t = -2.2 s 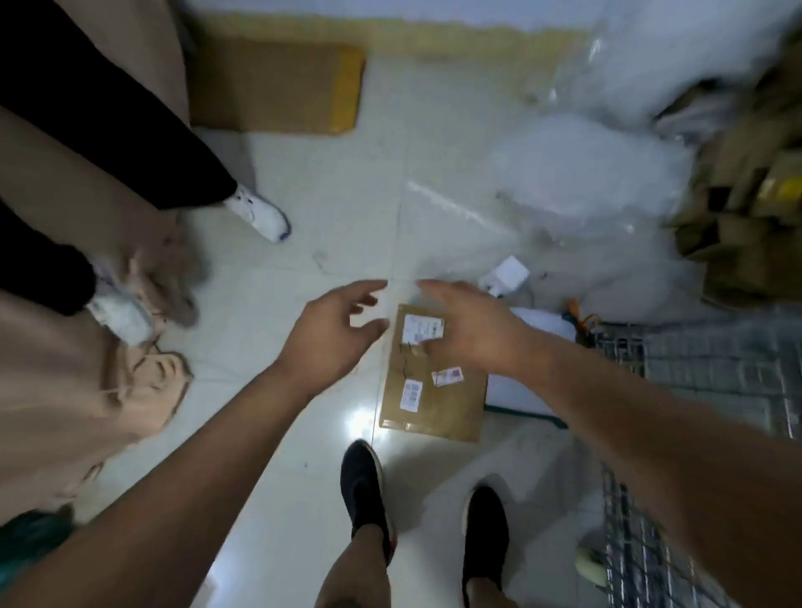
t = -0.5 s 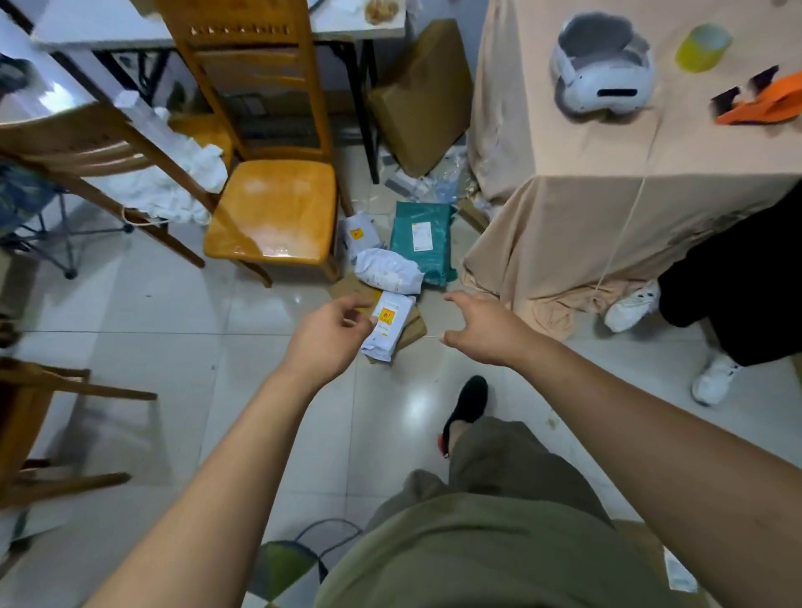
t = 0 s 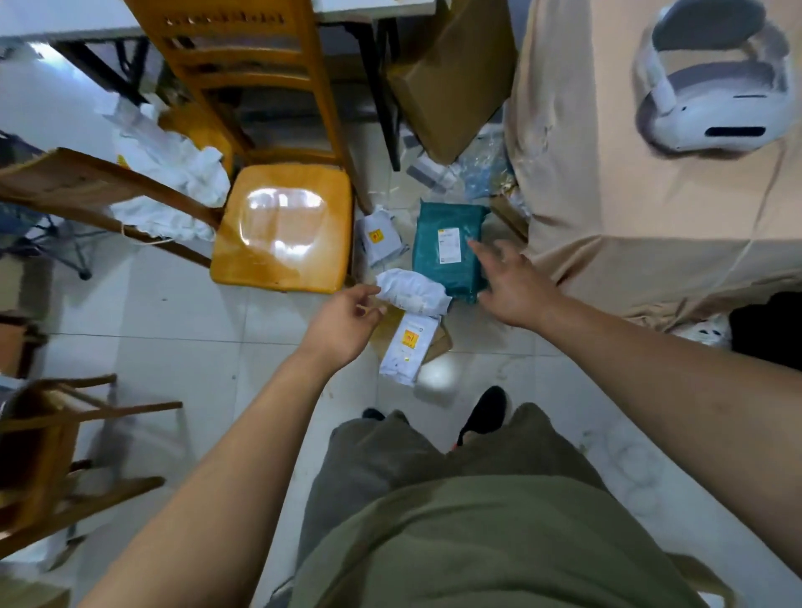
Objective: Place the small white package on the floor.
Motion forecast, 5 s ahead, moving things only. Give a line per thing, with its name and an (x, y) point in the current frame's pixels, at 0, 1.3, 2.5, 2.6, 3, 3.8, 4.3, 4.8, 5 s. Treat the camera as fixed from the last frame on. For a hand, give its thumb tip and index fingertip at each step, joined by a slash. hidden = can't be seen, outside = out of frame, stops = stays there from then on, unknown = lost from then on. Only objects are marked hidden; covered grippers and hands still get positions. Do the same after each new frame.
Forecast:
crumpled white package: (412, 292) (410, 274) (403, 162) (405, 138) (453, 130) outside outside outside outside
left hand: (382, 307)/(380, 291) (389, 289)/(390, 265) (377, 132)/(380, 150) (379, 101)/(381, 120) (427, 63)/(445, 26) outside outside outside outside
right hand: (478, 295)/(477, 239) (404, 297)/(409, 257) (380, 207)/(398, 132) (380, 191)/(404, 107) (410, 175)/(489, 82) outside outside outside outside

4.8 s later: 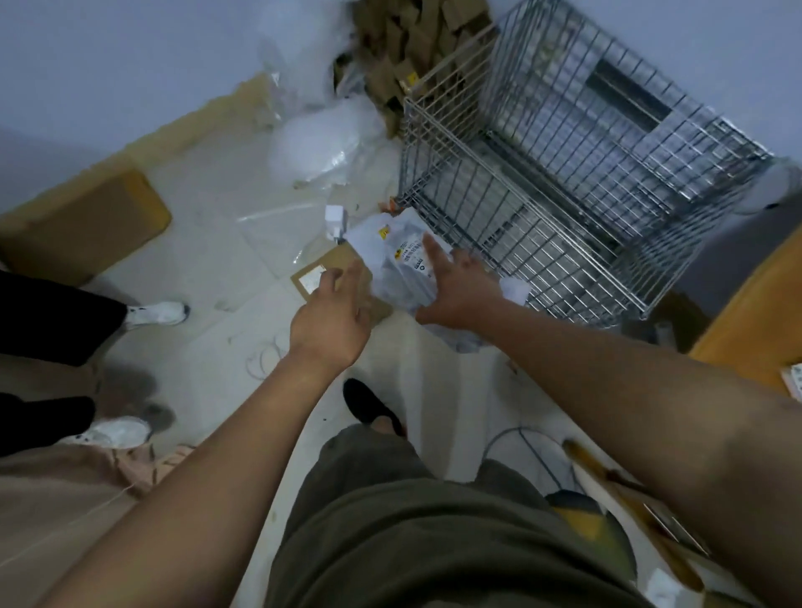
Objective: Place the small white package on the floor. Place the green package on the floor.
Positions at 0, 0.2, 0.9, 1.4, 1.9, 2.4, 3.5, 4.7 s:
crumpled white package: (439, 278) (435, 247) (420, 281) (423, 284) (414, 304) stops
left hand: (364, 306)/(357, 261) (358, 284)/(355, 248) (398, 290)/(400, 278) (404, 290)/(402, 276) (355, 261)/(349, 251) (195, 293)/(164, 284) outside outside
right hand: (414, 314)/(432, 234) (405, 273)/(447, 218) (405, 278)/(441, 277) (410, 273)/(437, 287) (365, 265)/(379, 251) (214, 291)/(207, 291) outside outside

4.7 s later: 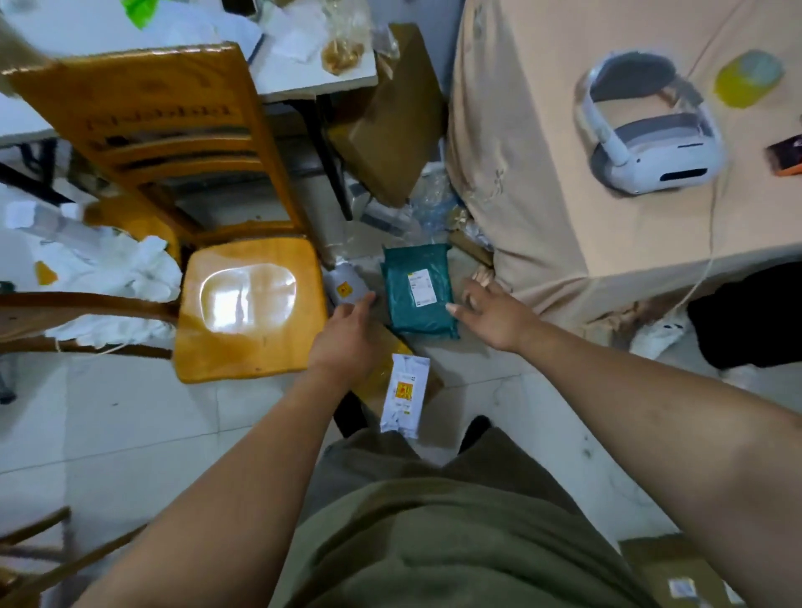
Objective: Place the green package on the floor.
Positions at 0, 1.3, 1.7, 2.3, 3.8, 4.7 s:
large green package: (420, 288) (416, 283) (415, 262) (387, 217) outside outside
left hand: (375, 335)/(368, 291) (415, 302)/(397, 272) (411, 275)/(380, 240) (359, 209)/(337, 177) outside outside
right hand: (450, 305)/(465, 279) (424, 297)/(436, 268) (423, 276)/(442, 243) (395, 238)/(435, 184) outside outside

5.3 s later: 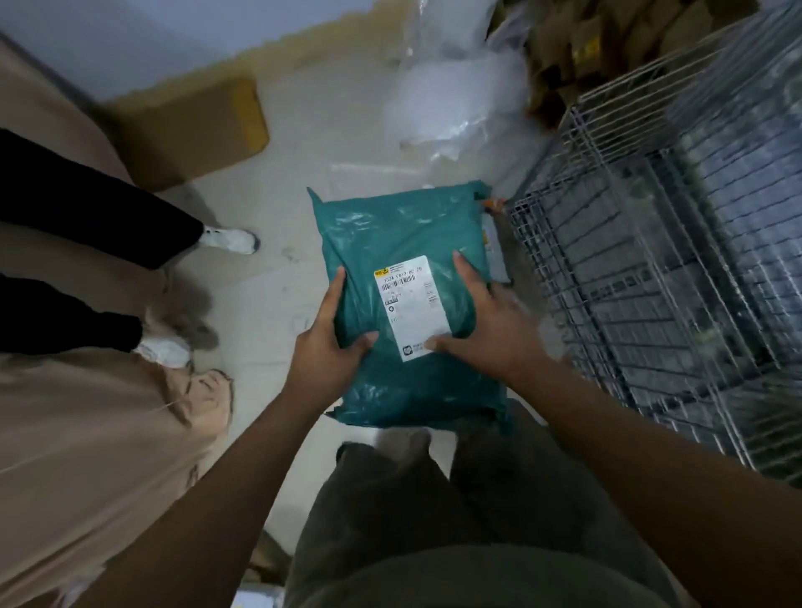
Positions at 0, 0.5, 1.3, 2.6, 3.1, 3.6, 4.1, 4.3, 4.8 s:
large green package: (411, 307) (416, 284) (406, 288) stops
left hand: (374, 330)/(338, 265) (397, 295)/(378, 263) (378, 276)/(374, 257) outside outside outside outside outside (171, 579)/(141, 606)
right hand: (427, 339)/(463, 249) (428, 298)/(439, 251) (418, 279)/(412, 239) outside outside outside outside outside (159, 568)/(121, 568)

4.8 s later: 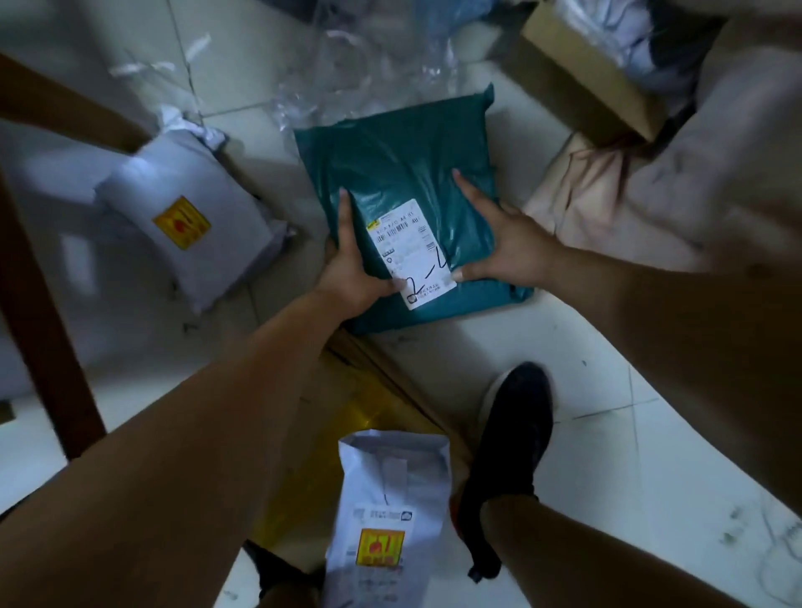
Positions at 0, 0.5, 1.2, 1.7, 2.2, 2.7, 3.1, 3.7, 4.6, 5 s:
square green package marked 2-2: (407, 213) (351, 110) hidden hidden hidden hidden hidden hidden outside outside
left hand: (403, 287)/(335, 197) (342, 350)/outside unknown
right hand: (449, 280)/(459, 169) (479, 283)/outside unknown

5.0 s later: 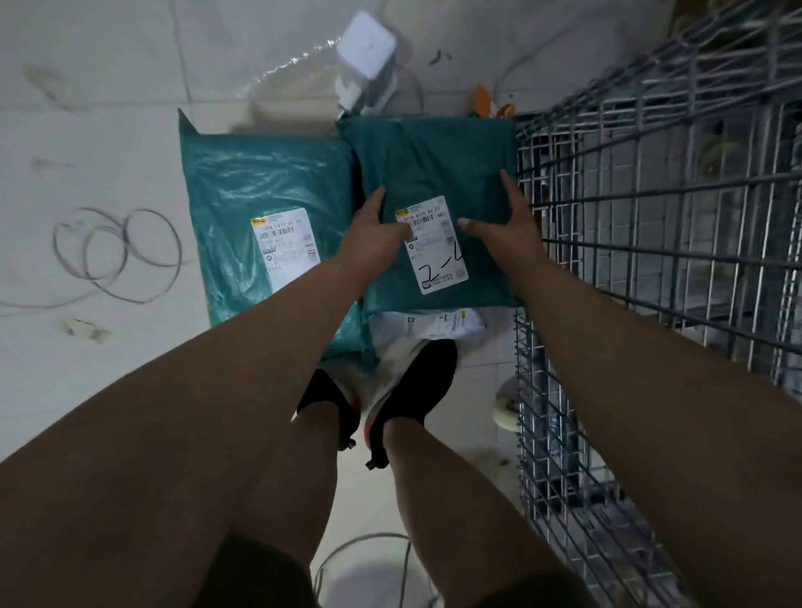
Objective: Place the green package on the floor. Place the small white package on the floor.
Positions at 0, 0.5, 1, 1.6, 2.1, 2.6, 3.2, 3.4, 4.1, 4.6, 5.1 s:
left hand: (410, 232)/(382, 188) (364, 259)/(345, 211) unknown
right hand: (456, 227)/(498, 177) (424, 241)/(460, 190) unknown

